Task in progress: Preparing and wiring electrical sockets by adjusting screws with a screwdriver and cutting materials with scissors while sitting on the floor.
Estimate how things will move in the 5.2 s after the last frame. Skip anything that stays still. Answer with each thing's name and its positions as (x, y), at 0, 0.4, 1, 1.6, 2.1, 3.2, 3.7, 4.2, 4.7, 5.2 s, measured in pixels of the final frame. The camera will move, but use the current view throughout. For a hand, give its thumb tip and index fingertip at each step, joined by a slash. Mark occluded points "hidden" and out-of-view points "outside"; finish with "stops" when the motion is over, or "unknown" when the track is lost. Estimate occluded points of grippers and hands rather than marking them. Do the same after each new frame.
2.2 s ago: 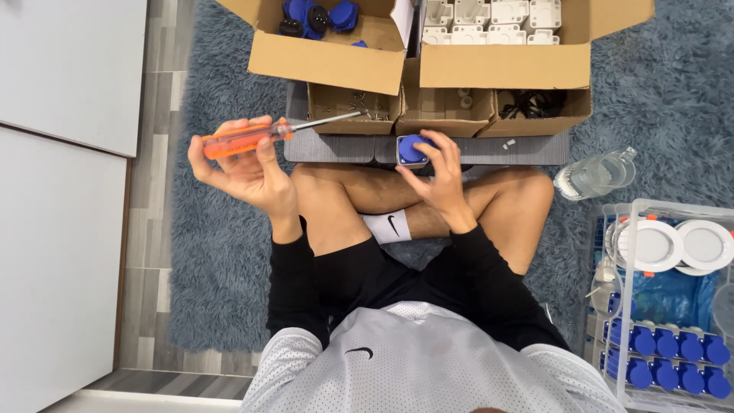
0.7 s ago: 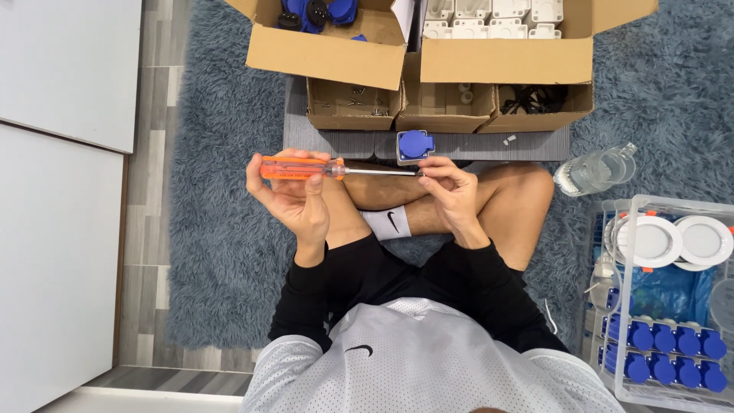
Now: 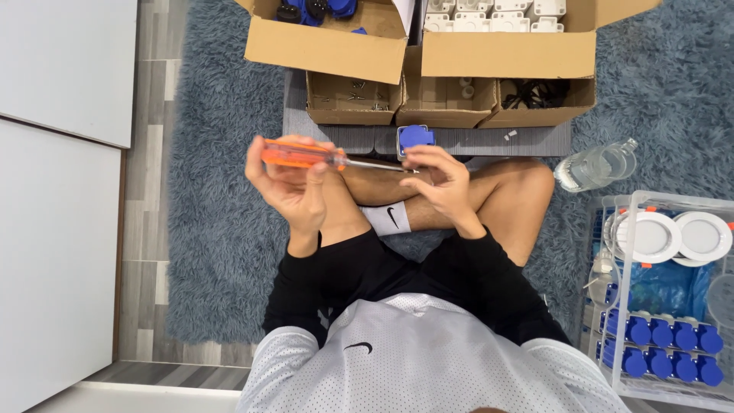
orange-handled screwdriver: (327, 158) (301, 114) (351, 98) (386, 80) (393, 83) (397, 78) (400, 88) (399, 84) (400, 77) (402, 89)
small metal screw: (415, 171) (377, 128) (393, 135) (400, 131) hidden hidden hidden hidden hidden hidden
left hand: (322, 158)/(252, 135) (306, 113)/(234, 86) (361, 100)/(316, 65) (398, 76)/(388, 42) (383, 70)/(392, 36) (411, 85)/(405, 44) (395, 80)/(407, 47) (418, 93)/(411, 51) (411, 82)/(410, 43) (399, 79)/(410, 45)
right hand: (397, 181)/(406, 158) (394, 152)/(398, 148) (400, 157)/(408, 165) stops

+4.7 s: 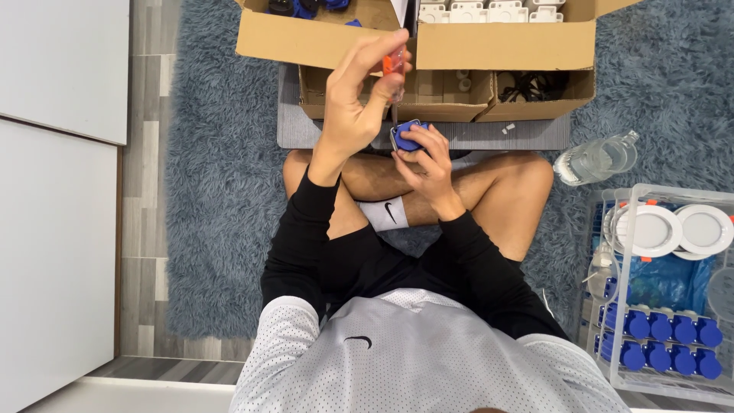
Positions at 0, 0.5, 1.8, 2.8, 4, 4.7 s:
left hand: (406, 76)/(404, 37) (393, 73)/(404, 38) (422, 86)/(410, 42) (403, 76)/(412, 43) (420, 86)/(413, 44) (426, 96)/(414, 50)

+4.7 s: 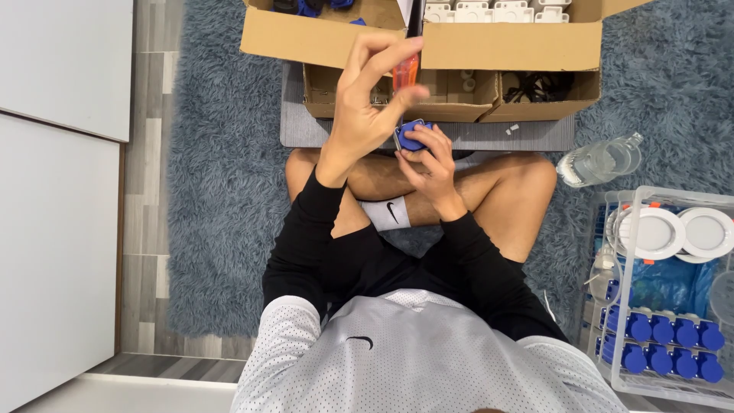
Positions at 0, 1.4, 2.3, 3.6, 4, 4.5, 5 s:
left hand: (432, 94)/(421, 48) (425, 87)/(416, 44) (404, 76)/(421, 44) (407, 77)/(414, 41) (405, 78)/(417, 41) (423, 87)/(419, 47) (410, 78)/(417, 41)

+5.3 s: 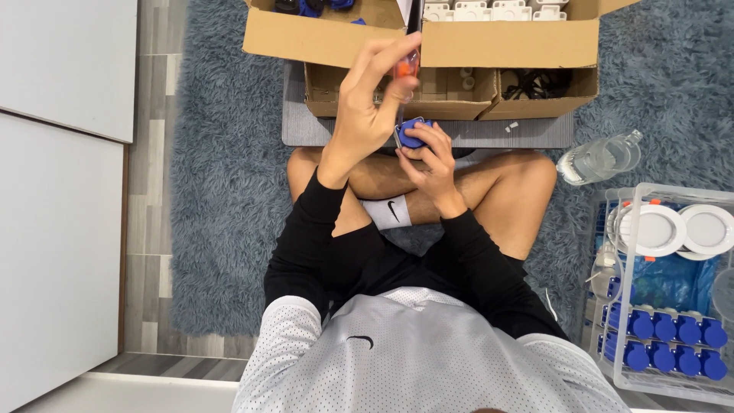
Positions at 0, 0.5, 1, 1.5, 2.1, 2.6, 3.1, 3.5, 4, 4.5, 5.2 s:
orange-handled screwdriver: (406, 73) (410, 84) (407, 71) (409, 78) (409, 76) (379, 96) (401, 242) (416, 277) (389, 275) stops
blue and white electrical socket: (413, 133) (413, 134) (413, 133) (414, 133) (415, 134) (415, 134) (420, 138) (433, 153) (426, 219) (414, 219) (415, 221)
left hand: (416, 80)/(417, 41) (407, 76)/(422, 44) (417, 79)/(416, 38) (419, 87)/(419, 47) (415, 88)/(416, 44) (400, 115)/(371, 61) (408, 250)/(415, 243) (418, 290)/(428, 288) (399, 211)/(416, 196) (416, 234)/(410, 198) (417, 244)/(413, 201)
right hand: (400, 150)/(407, 157) (400, 150)/(407, 157) (400, 149)/(407, 157) (401, 150)/(409, 157) (401, 151)/(409, 158) (403, 150)/(410, 157) (403, 156)/(431, 133) (420, 165)/(448, 132) (424, 237)/(441, 191) (419, 231)/(424, 199) (428, 223)/(422, 201)

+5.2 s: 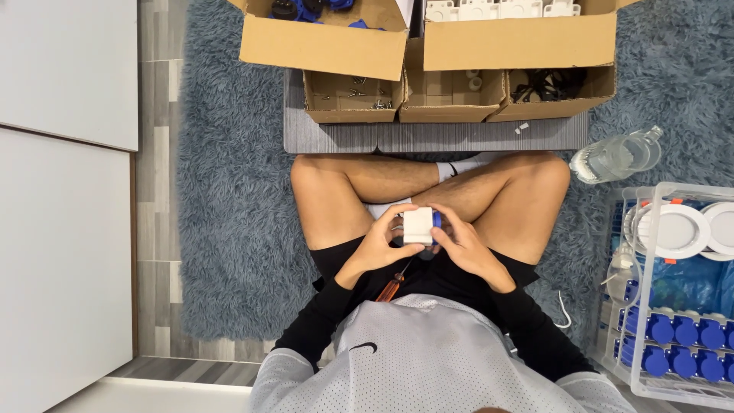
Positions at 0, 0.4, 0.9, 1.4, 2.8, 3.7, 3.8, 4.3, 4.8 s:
left hand: (424, 249)/(418, 205) (405, 222)/(417, 207) (425, 249)/(425, 213) (415, 235)/(422, 210) (429, 255)/(421, 204) (429, 254)/(421, 202) (424, 239)/(418, 201) (429, 245)/(425, 213) (415, 227)/(423, 210)
right hand: (434, 228)/(427, 205) (424, 248)/(424, 213) (437, 228)/(430, 209) (424, 250)/(424, 216) (432, 236)/(433, 206) (433, 240)/(435, 207) (427, 246)/(432, 206) (444, 227)/(434, 204) (427, 252)/(428, 212)

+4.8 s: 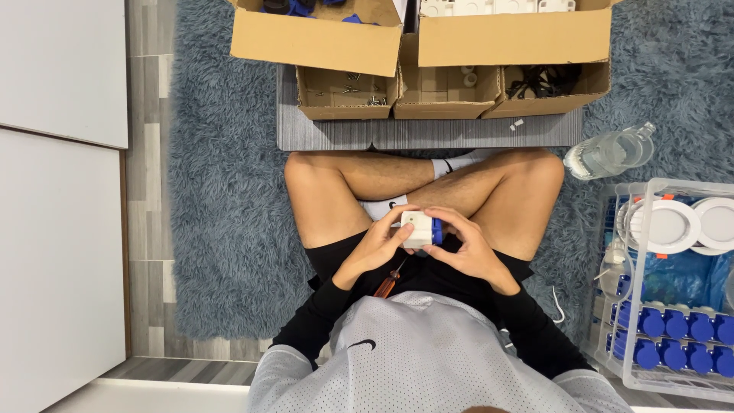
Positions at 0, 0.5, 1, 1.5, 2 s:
left hand: (411, 224)/(419, 207) (424, 251)/(423, 211) (421, 239)/(419, 206) (419, 234)/(418, 204) (420, 241)/(414, 199)
right hand: (423, 249)/(424, 209) (435, 232)/(433, 203) (432, 236)/(432, 200) (425, 245)/(425, 209) (430, 239)/(434, 200)

